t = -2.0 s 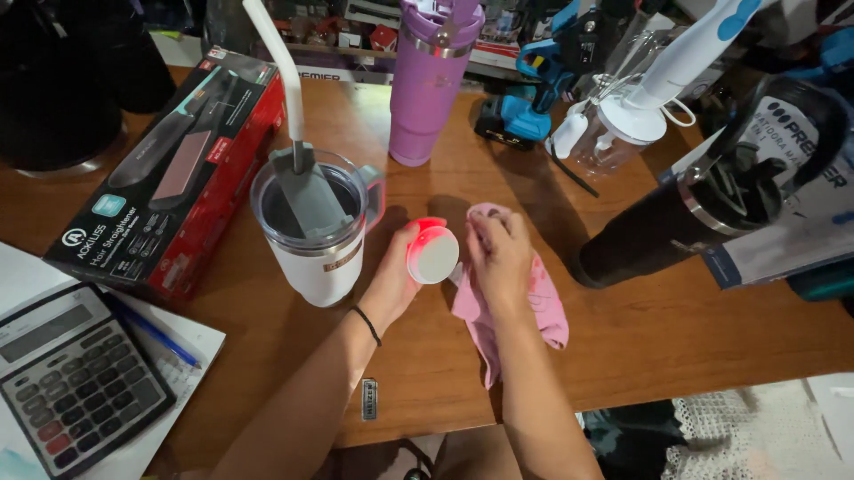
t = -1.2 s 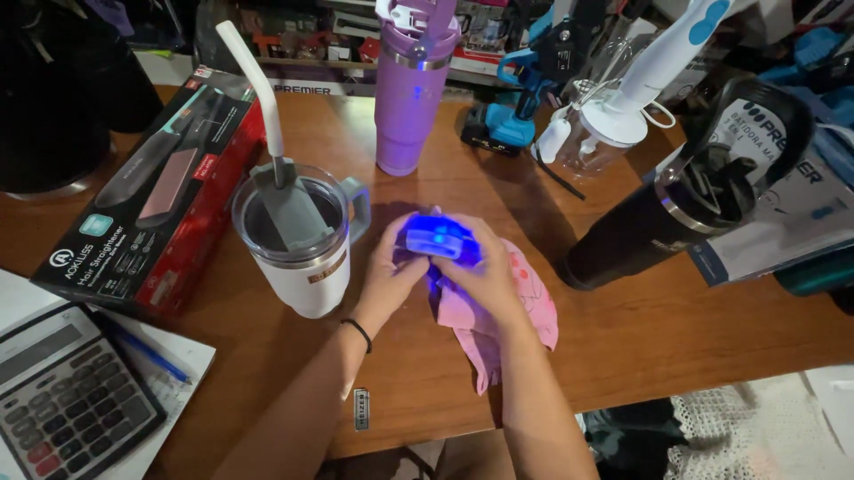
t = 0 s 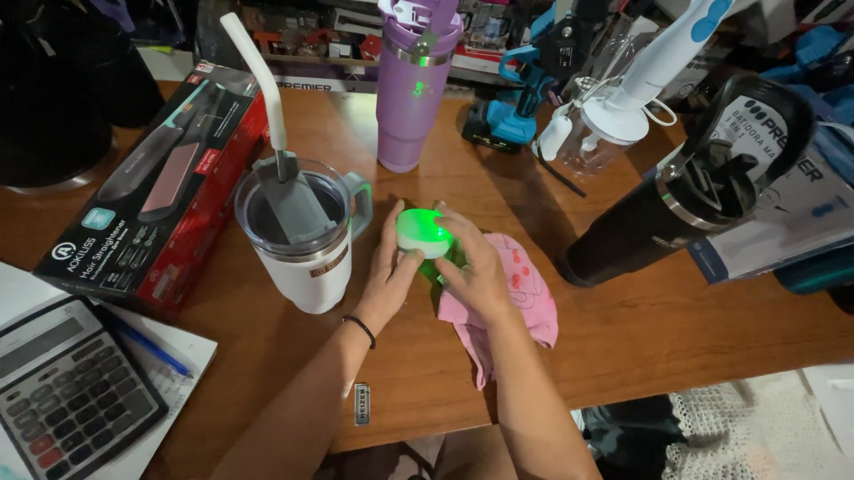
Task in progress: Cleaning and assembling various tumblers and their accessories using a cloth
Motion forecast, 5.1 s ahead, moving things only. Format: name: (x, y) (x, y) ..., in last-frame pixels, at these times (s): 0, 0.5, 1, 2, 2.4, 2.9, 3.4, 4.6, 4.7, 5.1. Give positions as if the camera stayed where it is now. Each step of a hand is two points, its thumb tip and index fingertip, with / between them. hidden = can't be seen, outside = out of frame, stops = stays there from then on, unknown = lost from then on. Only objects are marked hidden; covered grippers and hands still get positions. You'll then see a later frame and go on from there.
left hand: (417, 253)/(399, 204) (422, 254)/(399, 210) (429, 250)/(388, 199) (433, 250)/(398, 197) (433, 249)/(397, 197) (430, 250)/(392, 198) (431, 250)/(397, 198) (423, 231)/(403, 205) (423, 231)/(407, 210) (397, 218)/(414, 212)
right hand: (431, 255)/(433, 221) (427, 251)/(436, 220) (426, 253)/(438, 225) (429, 256)/(439, 224) (426, 255)/(438, 226) (427, 254)/(439, 224) (425, 253)/(438, 223) (417, 258)/(456, 198) (447, 246)/(466, 199) (469, 247)/(466, 224)

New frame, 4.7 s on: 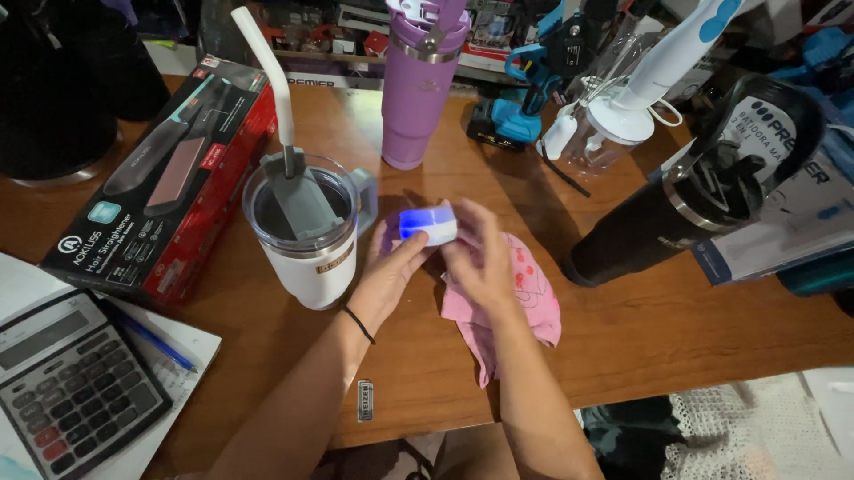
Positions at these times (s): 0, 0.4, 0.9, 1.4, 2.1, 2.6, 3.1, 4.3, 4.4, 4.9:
white tumbler with grey handle and straw: (310, 249) (310, 249) (310, 249) (310, 249) (310, 249) (333, 251) (311, 223) (411, 249) (409, 236) (415, 110)
round white light-up tumbler base: (428, 224) (421, 239) (425, 260) (429, 278) (439, 243) (451, 247) (481, 302) (524, 387) (528, 387) (587, 334)
pink patterned cloth: (508, 299) (500, 300) (458, 302) (476, 299) (550, 308) stops
left hand: (427, 228)/(411, 208) (401, 215)/(418, 210) (426, 249)/(431, 252) (422, 246)/(435, 241) (421, 258)/(429, 231) (375, 303)/(302, 209) (301, 214)/(306, 200) (468, 235)/(436, 160) (397, 246)/(403, 169) (492, 167)/(346, 36)
right hand: (451, 244)/(471, 197) (473, 245)/(471, 222) (441, 249)/(442, 244) (476, 226)/(478, 226) (423, 277)/(447, 213) (444, 266)/(468, 229) (477, 327)/(505, 278) (480, 374)/(529, 419) (480, 376)/(540, 415) (501, 358)/(626, 353)

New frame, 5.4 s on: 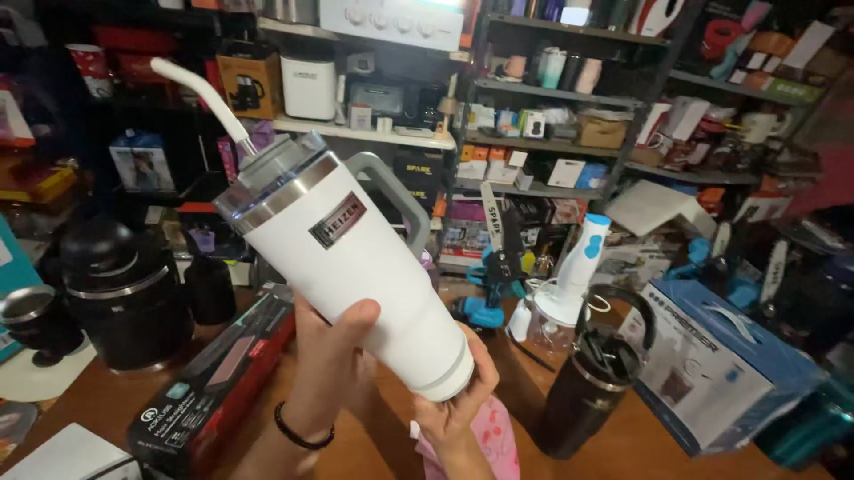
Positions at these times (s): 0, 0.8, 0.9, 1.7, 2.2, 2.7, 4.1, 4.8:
white tumbler with grey handle and straw: (358, 273) (362, 270) (353, 260) (365, 281) (330, 250) (339, 261) (385, 277) (398, 275)
round white light-up tumbler base: (448, 379) (421, 382) (428, 371) (414, 380) (397, 356) (412, 366) (403, 361) (402, 359)
left hand: (375, 306)/(335, 242) (391, 331)/(373, 261) (377, 311)/(362, 256) (387, 329)/(367, 259) (344, 283)/(303, 235) (359, 285)/(320, 249) (413, 292)/(367, 238) (420, 305)/(378, 257)
right hand: (422, 396)/(473, 342) (457, 332)/(383, 325) (473, 336)/(386, 320) (449, 335)/(373, 338) (396, 389)/(417, 324) (370, 369)/(430, 352) (443, 331)/(373, 345) (425, 321)/(389, 345)

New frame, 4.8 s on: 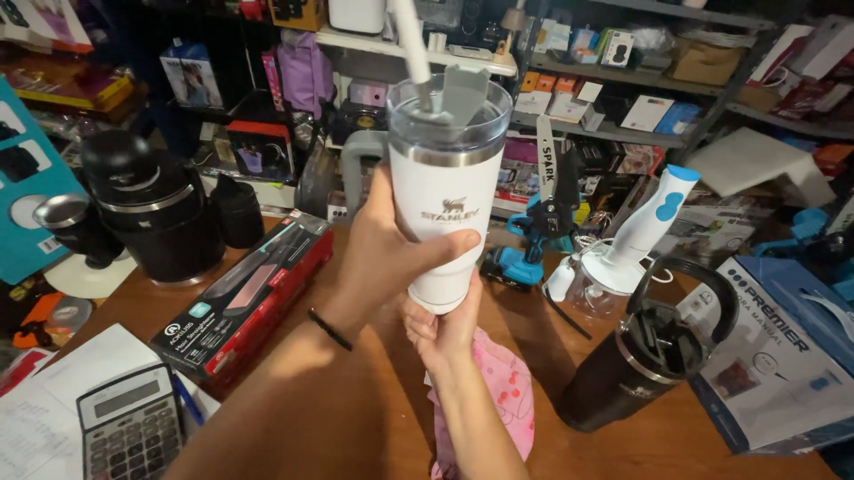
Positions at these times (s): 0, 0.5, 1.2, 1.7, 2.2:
white tumbler with grey handle and straw: (444, 207) (420, 244) (364, 298) (370, 275) (366, 273)
round white light-up tumbler base: (440, 300) (410, 336) (363, 351) (362, 322) (364, 319)
left hand: (469, 243)/(422, 179) (404, 276)/(313, 190) (358, 294)/(326, 275) (366, 272)/(340, 255) (356, 278)/(327, 264)
right hand: (471, 262)/(427, 283) (434, 294)/(387, 307) (427, 324)/(458, 302) (416, 312)/(464, 281) (398, 279)/(459, 243)

